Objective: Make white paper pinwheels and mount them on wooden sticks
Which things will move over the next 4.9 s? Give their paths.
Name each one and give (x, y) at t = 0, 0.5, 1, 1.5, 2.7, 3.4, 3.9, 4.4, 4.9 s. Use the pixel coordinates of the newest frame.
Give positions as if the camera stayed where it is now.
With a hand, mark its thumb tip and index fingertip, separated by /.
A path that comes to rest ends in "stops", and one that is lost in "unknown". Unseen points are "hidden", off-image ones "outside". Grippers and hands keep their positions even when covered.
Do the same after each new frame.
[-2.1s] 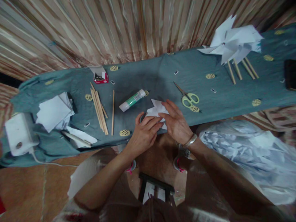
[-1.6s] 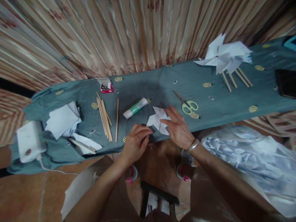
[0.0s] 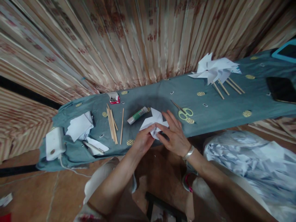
white paper pinwheel: (155, 124) (155, 124) (153, 123) (156, 124) (154, 126) (148, 122) (142, 122) (143, 126) (116, 117)
left hand: (157, 124)/(157, 123) (158, 124)/(158, 124) (155, 122)/(155, 124) (157, 123)/(157, 124) (156, 127)/(156, 126) (148, 123)/(148, 124) (142, 123)/(142, 122) (143, 127)/(144, 128) (117, 119)/(117, 118)
right hand: (158, 134)/(155, 125) (166, 128)/(156, 124) (164, 131)/(158, 121) (157, 126)/(165, 110) (155, 126)/(159, 116) (164, 117)/(163, 115) (158, 116)/(156, 116) (154, 127)/(150, 121) (148, 128)/(147, 127)

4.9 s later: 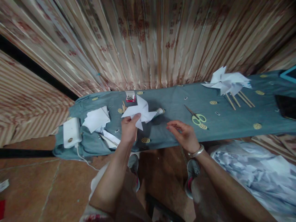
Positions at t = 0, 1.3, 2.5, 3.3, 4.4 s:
white paper pinwheel: (140, 113) (144, 119) (151, 123) (150, 125) (151, 122)
left hand: (142, 114)/(140, 114) (145, 120)/(145, 115) (151, 125)/(153, 124) (150, 125)/(152, 124) (151, 123)/(151, 122)
right hand: (168, 127)/(167, 126) (150, 116)/(151, 116) (159, 123)/(157, 123) (156, 126)/(155, 127) (154, 122)/(159, 110)

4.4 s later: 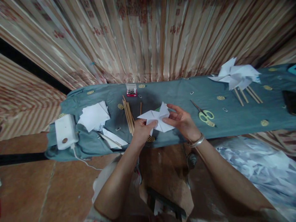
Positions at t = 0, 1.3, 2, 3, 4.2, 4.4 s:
white paper pinwheel: (158, 120) (110, 106) (110, 105) (114, 105) (121, 107) (137, 111)
left hand: (158, 121)/(158, 119) (109, 106)/(106, 105) (110, 106)/(109, 105) (114, 106)/(112, 106) (123, 107)/(120, 106) (138, 111)/(135, 109)
right hand: (163, 120)/(166, 106) (152, 106)/(149, 105) (131, 91)/(130, 90) (131, 91)/(131, 90) (168, 108)/(167, 111) (184, 118)/(181, 120)

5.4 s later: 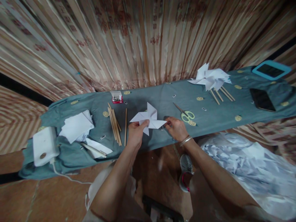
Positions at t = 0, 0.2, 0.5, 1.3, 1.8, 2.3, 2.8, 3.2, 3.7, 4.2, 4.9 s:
white paper pinwheel: (149, 119) (149, 119) (147, 119) (151, 120) (154, 121) (159, 121) (162, 123) stops
left hand: (151, 120)/(148, 118) (150, 120)/(147, 118) (149, 119)/(145, 118) (153, 121)/(150, 121) (156, 122)/(154, 121) (161, 122)/(159, 124) (164, 124)/(163, 125) (166, 126)/(165, 127) stops
right hand: (166, 123)/(164, 125) (165, 122)/(164, 124) (167, 119)/(166, 121) (166, 127)/(165, 125) (171, 127)/(167, 126) (168, 127)/(168, 128) (166, 126)/(166, 127) stops

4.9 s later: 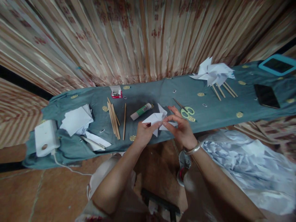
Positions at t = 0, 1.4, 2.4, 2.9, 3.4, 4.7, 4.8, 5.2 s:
white paper pinwheel: (160, 120) (161, 123) (161, 124) (161, 123) (160, 123) (156, 124) (155, 125) (152, 127)
small metal thumbtack: (163, 122) hidden hidden hidden hidden (157, 126) (156, 126) hidden
left hand: (164, 122)/(161, 120) (163, 124)/(160, 122) (162, 125)/(160, 123) (162, 124)/(160, 126) (162, 125)/(158, 125) (159, 126)/(155, 122) (158, 126)/(154, 122) (155, 128)/(151, 124)
right hand: (163, 122)/(164, 123) (162, 125)/(167, 111) (161, 125)/(163, 115) (161, 124)/(164, 116) (161, 125)/(164, 116) (157, 126)/(159, 118) (156, 126)/(159, 118) (152, 127)/(154, 120)

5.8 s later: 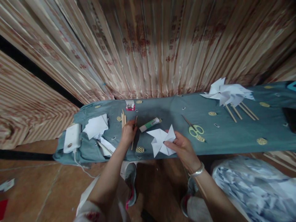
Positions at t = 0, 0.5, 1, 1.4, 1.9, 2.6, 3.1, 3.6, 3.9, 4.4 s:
white paper pinwheel: (162, 141) (166, 158) (174, 151) (175, 147) (178, 138) (171, 137) (170, 138) (170, 137) (169, 139) (169, 140)
wooden stick: (134, 132) (152, 129) (172, 146) (173, 144) (155, 133) stops
small metal thumbtack: hidden hidden hidden hidden (178, 139) (172, 137) (170, 138) (170, 138) (170, 141) (170, 141)
left hand: (136, 127)/(138, 122) (154, 132)/(155, 130) (175, 150)/(173, 151) (174, 148)/(173, 152) (159, 134)/(159, 129) (172, 141)/(171, 138) (171, 140)/(169, 140) (171, 140)/(169, 140) (171, 142)/(169, 142) (170, 142)/(169, 143)
right hand: (165, 142)/(166, 133) (169, 160)/(169, 145) (181, 152)/(183, 140) (182, 148)/(188, 135) (180, 138)/(183, 132) (172, 137)/(174, 132) (172, 138)/(175, 132) (174, 140)/(172, 138) (172, 141)/(172, 142) (171, 141)/(172, 142)

